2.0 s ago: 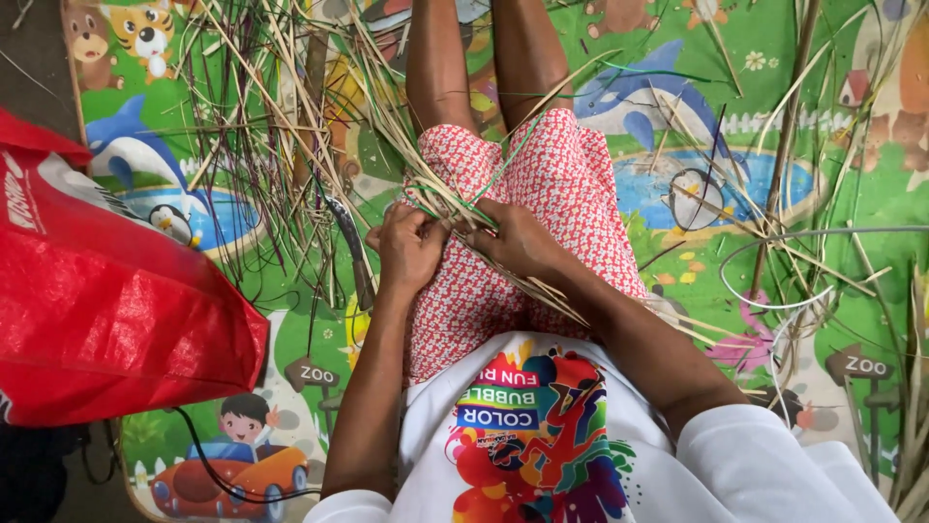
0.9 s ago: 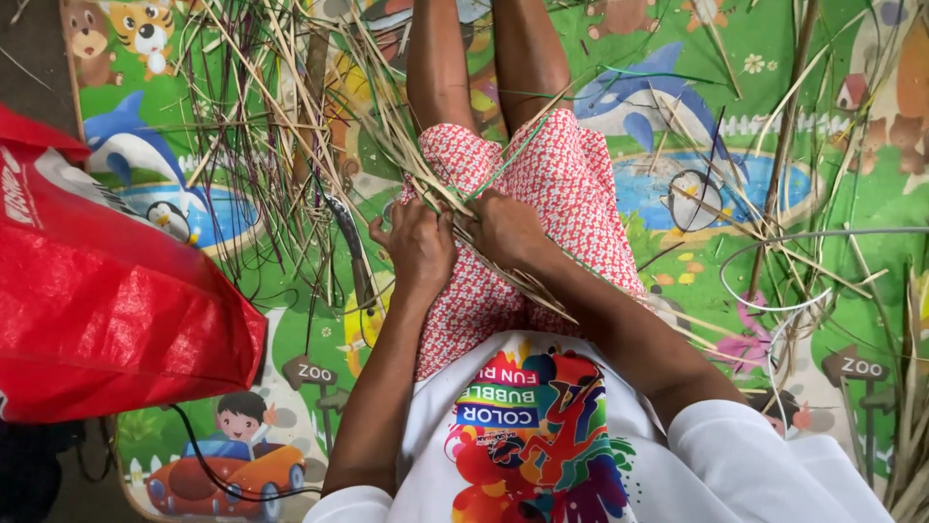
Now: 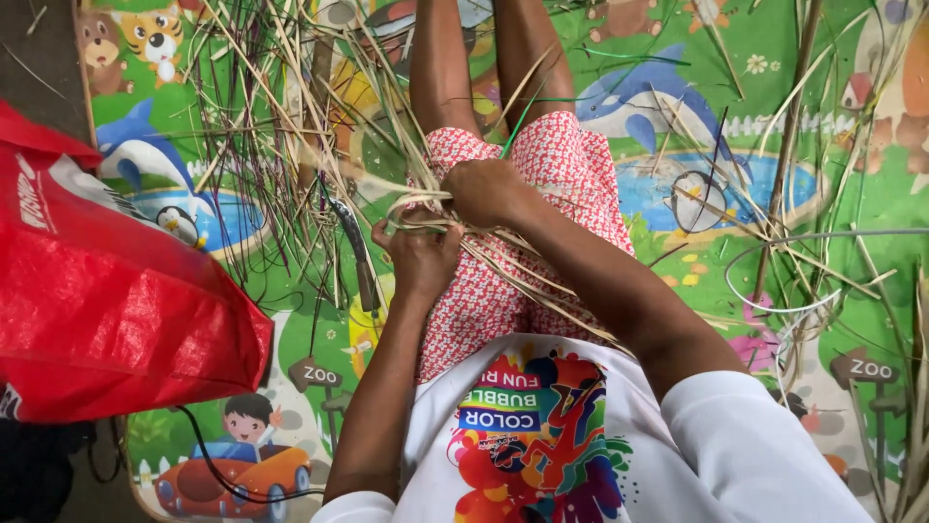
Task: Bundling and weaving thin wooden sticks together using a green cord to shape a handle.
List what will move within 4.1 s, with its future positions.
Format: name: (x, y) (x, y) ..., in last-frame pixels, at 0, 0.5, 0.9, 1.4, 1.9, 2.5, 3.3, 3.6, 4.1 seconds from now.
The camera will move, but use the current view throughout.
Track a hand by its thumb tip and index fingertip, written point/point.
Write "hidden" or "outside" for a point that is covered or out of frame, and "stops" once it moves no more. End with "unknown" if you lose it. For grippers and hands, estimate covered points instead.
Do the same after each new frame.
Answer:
bundle of thin wooden sticks: (433, 212) (430, 212) (429, 212) (450, 217) (451, 210) (439, 208) (437, 211) (434, 205) (455, 209)
green cord: (511, 139) (512, 139) (509, 138) (506, 133) (513, 127) (510, 143) (507, 129) (491, 134) (492, 139)
left hand: (461, 228)/(448, 228) (459, 228)/(445, 219) (460, 230)/(445, 221) (447, 226)/(437, 224) (448, 218)/(439, 213) (456, 213)/(446, 223) (459, 222)/(445, 220) (445, 221)/(432, 215) (454, 214)/(444, 213)
right hand: (456, 203)/(462, 201) (445, 203)/(451, 194) (435, 206)/(445, 199) (476, 233)/(477, 224) (462, 206)/(467, 200) (453, 216)/(465, 219) (427, 195)/(427, 185) (445, 208)/(430, 187) (485, 231)/(467, 218)

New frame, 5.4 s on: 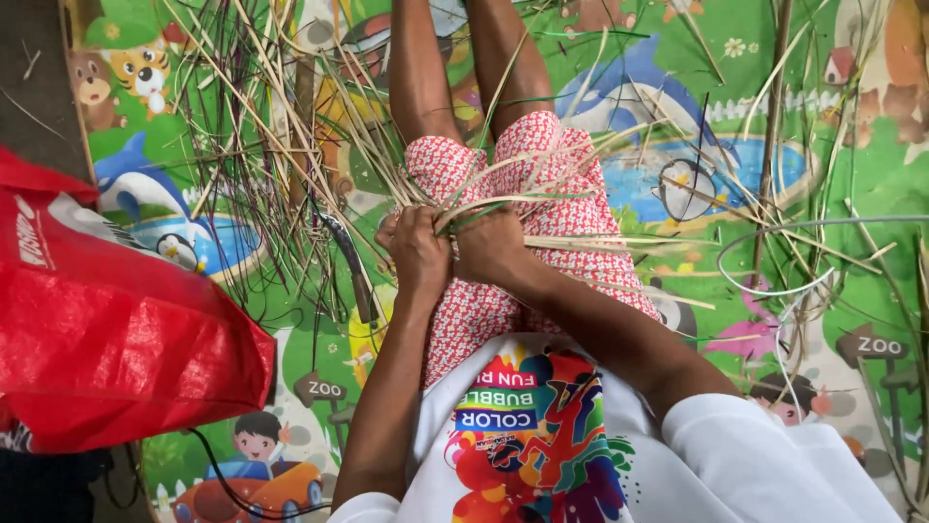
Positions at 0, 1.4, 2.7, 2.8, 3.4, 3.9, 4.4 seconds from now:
green cord: (486, 128) (484, 153) (478, 154) stops
left hand: (445, 218)/(439, 216) (444, 219)/(434, 213) (426, 210)/(420, 213) (423, 210)/(420, 213) (438, 218)/(426, 207) (447, 220)/(415, 212) (431, 210)/(427, 219)
right hand: (451, 264)/(472, 231) (445, 230)/(459, 212) (454, 232)/(462, 219) (455, 230)/(463, 216) (454, 231)/(462, 216) (458, 227)/(465, 212) (446, 241)/(459, 219)

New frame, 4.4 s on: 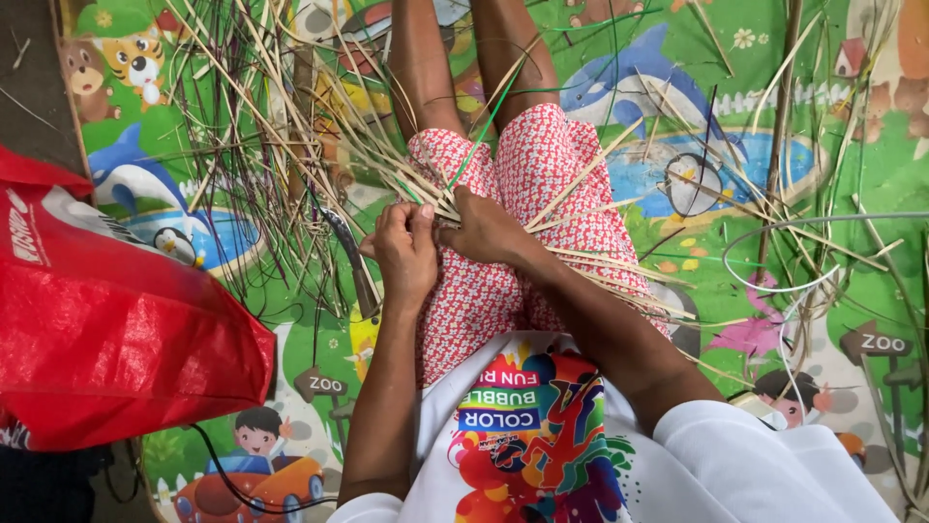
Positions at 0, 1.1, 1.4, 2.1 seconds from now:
green cord: (473, 148) (436, 119) (477, 152) (480, 155)
left hand: (429, 205)/(425, 214) (453, 243)/(455, 253) (435, 215)/(426, 211) (435, 216)/(430, 199)
right hand: (444, 237)/(458, 214) (432, 219)/(457, 220) (439, 231)/(458, 221) (445, 232)/(452, 222)

